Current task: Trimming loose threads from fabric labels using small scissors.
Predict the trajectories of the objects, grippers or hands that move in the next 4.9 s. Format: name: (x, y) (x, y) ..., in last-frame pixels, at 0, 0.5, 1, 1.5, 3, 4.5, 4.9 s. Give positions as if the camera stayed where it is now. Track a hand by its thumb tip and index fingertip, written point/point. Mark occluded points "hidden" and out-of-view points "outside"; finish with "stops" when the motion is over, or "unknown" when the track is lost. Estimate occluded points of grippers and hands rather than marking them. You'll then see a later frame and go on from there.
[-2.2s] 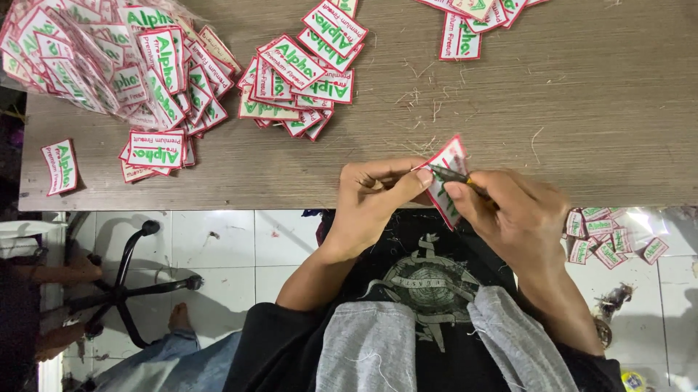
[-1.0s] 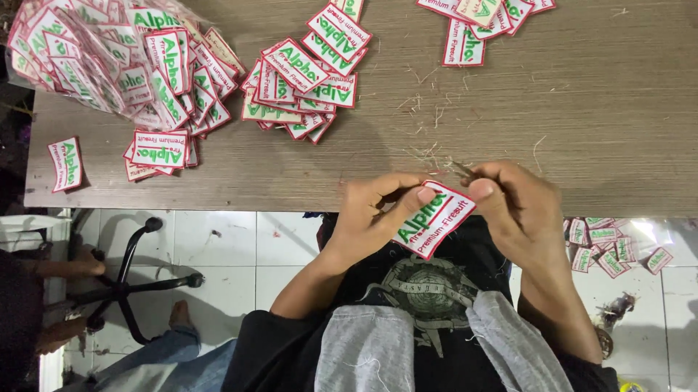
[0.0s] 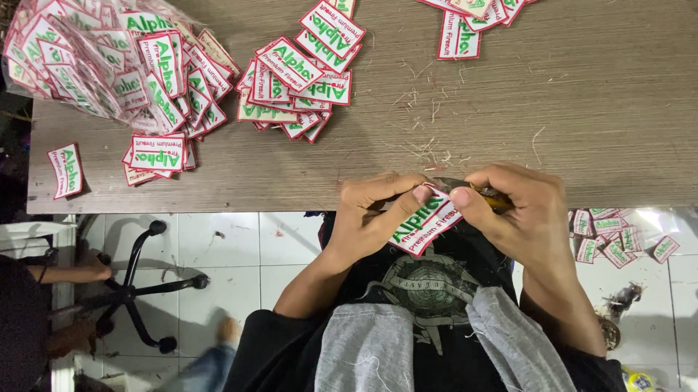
red-bordered Alpha fabric label: (426, 220) (427, 223) (427, 224) (429, 224) (429, 203) (457, 145) (441, 166)
yellow-handled thread snips: (474, 194) (476, 196) (475, 198) (481, 196) (484, 197) (526, 164) (507, 174)
left hand: (426, 193)/(431, 184) (427, 194)/(432, 185) (426, 195)/(434, 190) (432, 194)/(438, 193) (429, 159)/(432, 154) (337, 132)/(345, 108) (436, 177)/(439, 180)
right hand: (455, 184)/(465, 197) (454, 185)/(463, 201) (450, 186)/(461, 203) (453, 187)/(469, 205) (446, 185)/(456, 204) (489, 152)/(491, 170) (474, 167)/(477, 190)

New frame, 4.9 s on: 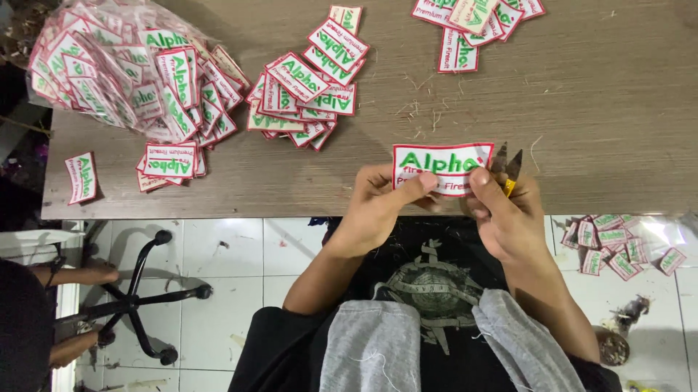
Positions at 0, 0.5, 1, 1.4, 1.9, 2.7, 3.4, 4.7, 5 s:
red-bordered Alpha fabric label: (442, 169) (433, 168) (425, 177) (435, 180) (434, 179) (431, 174) (445, 167) (438, 162) (444, 165)
yellow-handled thread snips: (505, 176) (485, 194) (477, 197) (502, 192) (497, 191) (488, 194) (506, 192) (465, 186) (463, 185)
left hand: (436, 178)/(440, 182) (426, 178)/(436, 178) (432, 190)/(428, 192) (402, 174)/(417, 167) (438, 188)/(434, 183) (434, 189)/(429, 188) (386, 172)/(392, 177) (417, 176)/(423, 166) (421, 180)/(427, 170)
right hand: (473, 170)/(476, 193) (461, 193)/(489, 179) (452, 199)/(479, 193) (467, 180)/(474, 203) (464, 179)/(472, 202) (449, 187)/(425, 175) (474, 187)/(448, 171) (441, 184)/(466, 172) (444, 185)/(463, 180)

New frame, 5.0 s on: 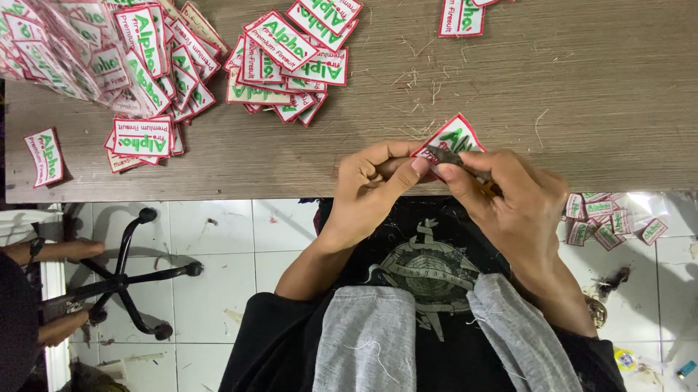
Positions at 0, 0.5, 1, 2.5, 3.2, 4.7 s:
red-bordered Alpha fabric label: (449, 147) (435, 184) (415, 162) (412, 144) (416, 158) (407, 164)
yellow-handled thread snips: (469, 169) (483, 167) (475, 176) (484, 175) (497, 154) (484, 168)
left hand: (423, 164)/(430, 152) (439, 166)/(433, 151) (425, 153)/(421, 151) (416, 150)/(403, 185) (416, 163)/(430, 151) (425, 160)/(427, 157)
right hand: (449, 168)/(468, 163) (455, 153)/(461, 150) (457, 168)/(476, 163) (529, 168)/(468, 145) (469, 157)/(498, 132) (457, 168)/(482, 152)

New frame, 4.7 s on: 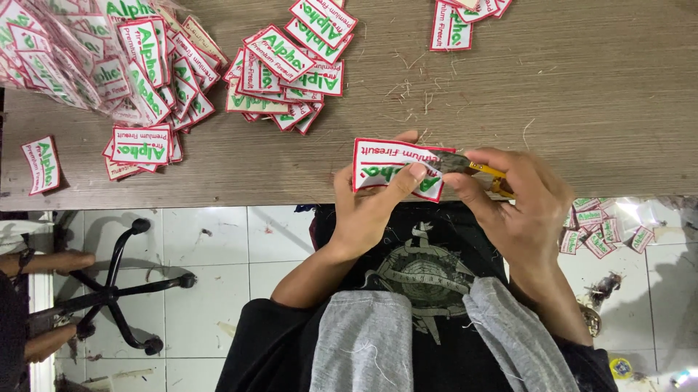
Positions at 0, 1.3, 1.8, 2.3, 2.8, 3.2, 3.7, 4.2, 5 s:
red-bordered Alpha fabric label: (401, 169) (415, 166) (440, 159) (439, 140) (432, 146) (429, 149) (422, 157) (430, 155) (438, 154)
yellow-handled thread snips: (474, 172) (487, 177) (525, 166) (498, 170) (466, 167) (464, 164) (457, 172) (475, 168) (517, 172)
left hand: (418, 165)/(420, 162) (438, 175)/(429, 146) (423, 159)/(420, 136) (422, 143)/(413, 120) (414, 153)/(390, 108) (418, 158)/(398, 113) (414, 162)/(397, 123) (416, 163)/(398, 121) (413, 153)/(422, 153)
right hand: (449, 173)/(472, 157) (456, 171)/(471, 161) (487, 137)/(495, 131) (487, 185)/(485, 155) (440, 167)/(467, 155) (442, 163)/(465, 153) (436, 170)/(457, 164) (455, 159)/(476, 158) (505, 179)/(511, 170)

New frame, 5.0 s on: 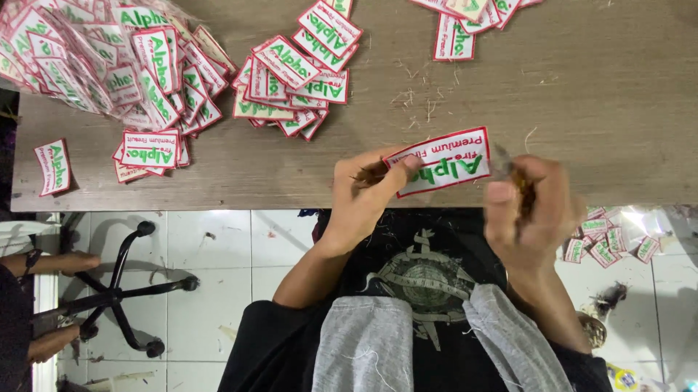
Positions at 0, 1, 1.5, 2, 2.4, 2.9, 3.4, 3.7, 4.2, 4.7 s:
yellow-handled thread snips: (517, 180) (509, 179) (496, 178) (481, 183) (485, 183) (485, 190) (469, 190) (474, 187) (504, 184) (510, 179)
left hand: (415, 161)/(424, 161) (450, 190)/(442, 153) (436, 171)/(430, 159) (428, 175)/(432, 161) (431, 184)/(430, 170) (432, 185)/(429, 166) (423, 188)/(419, 139) (422, 184)/(412, 134) (433, 184)/(425, 153) (409, 160)/(415, 150)
right hand: (505, 187)/(511, 179) (477, 162)/(480, 176) (478, 179)/(505, 164) (458, 181)/(493, 178) (469, 184)/(492, 183) (467, 197)/(496, 191) (446, 198)/(480, 186) (458, 192)/(478, 186) (467, 175)/(483, 173) (471, 169)/(485, 194)

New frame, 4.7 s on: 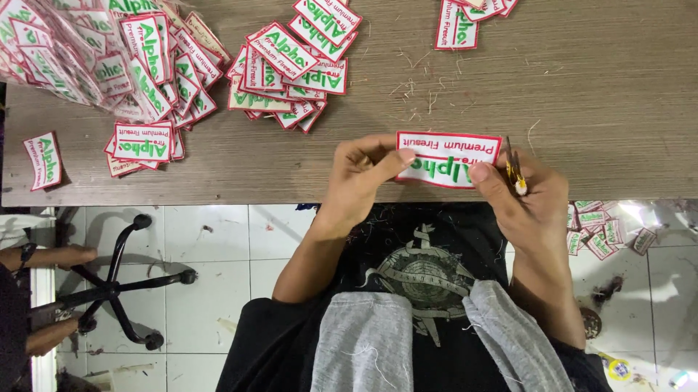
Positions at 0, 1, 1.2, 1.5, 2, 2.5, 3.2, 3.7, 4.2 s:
red-bordered Alpha fabric label: (447, 159) (450, 149) (452, 141) (455, 139) (461, 145) (461, 157) (456, 165) (458, 168) (448, 165)
yellow-handled thread snips: (515, 174) (471, 174) (474, 172) (471, 176) (486, 169) (471, 200) (484, 184) (536, 169) (536, 164)
left hand: (412, 155)/(417, 144) (419, 164)/(424, 159) (418, 160)/(417, 157) (422, 165)/(420, 161) (424, 169)/(425, 162) (432, 185)/(441, 173) (432, 180)/(440, 164) (456, 206)/(444, 149) (449, 171)/(440, 146)
right hand: (474, 164)/(489, 189) (457, 176)/(481, 181) (451, 179)/(488, 172) (448, 180)/(488, 173) (479, 164)/(492, 165) (469, 175)/(458, 170) (465, 187)/(488, 185) (483, 167)/(503, 177) (503, 146)/(496, 180)

